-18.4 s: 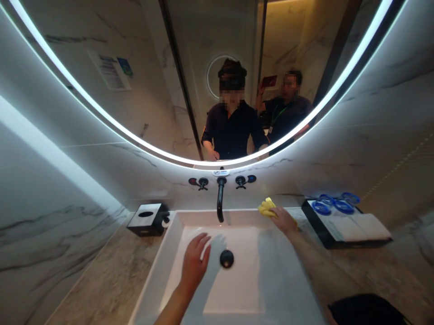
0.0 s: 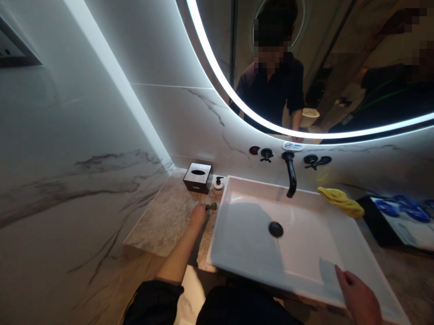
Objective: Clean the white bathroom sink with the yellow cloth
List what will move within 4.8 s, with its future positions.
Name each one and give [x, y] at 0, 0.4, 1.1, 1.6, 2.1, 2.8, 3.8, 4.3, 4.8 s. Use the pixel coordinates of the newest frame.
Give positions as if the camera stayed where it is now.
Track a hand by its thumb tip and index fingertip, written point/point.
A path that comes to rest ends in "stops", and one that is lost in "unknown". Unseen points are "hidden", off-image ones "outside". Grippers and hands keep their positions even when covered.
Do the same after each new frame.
small green bottle: [211, 207] [213, 205] hidden hidden hidden [255, 211] [323, 236] [320, 237] [325, 244]
left hand: [204, 210]/[207, 209] [207, 202]/[209, 204] [219, 201]/[217, 198] [218, 206]/[221, 194] unknown
right hand: [334, 269]/[336, 280] [335, 270]/[338, 282] [335, 270]/[339, 284] [335, 269]/[338, 283] [336, 268]/[338, 282] [304, 249]/[301, 243] [326, 244]/[328, 241] [325, 249]/[319, 237] [327, 253]/[326, 246]

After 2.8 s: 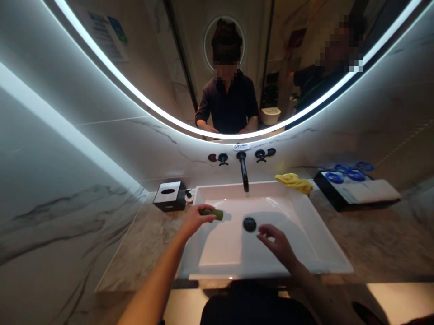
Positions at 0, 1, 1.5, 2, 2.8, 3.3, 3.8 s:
small green bottle: [212, 214] [266, 219] [264, 221] [267, 226] [269, 225] [276, 226] [280, 223]
left hand: [215, 217]/[213, 209] [262, 212]/[255, 219] [265, 226]/[257, 218] [266, 224]/[257, 224] [270, 220]/[262, 225] [278, 221]/[267, 226] [280, 219]/[271, 221]
right hand: [258, 235]/[259, 231] [269, 225]/[271, 222] [268, 230]/[267, 221] [270, 232]/[270, 227] [275, 233]/[274, 224] [280, 231]/[276, 224] unknown

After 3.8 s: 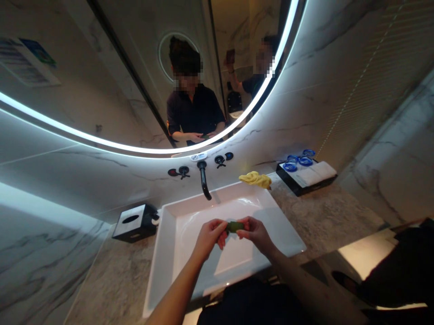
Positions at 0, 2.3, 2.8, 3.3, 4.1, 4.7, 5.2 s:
yellow cloth: [256, 180] [256, 180] [256, 180] [251, 177] [237, 193] [249, 179] [251, 180]
small green bottle: [234, 227] [322, 198] stops

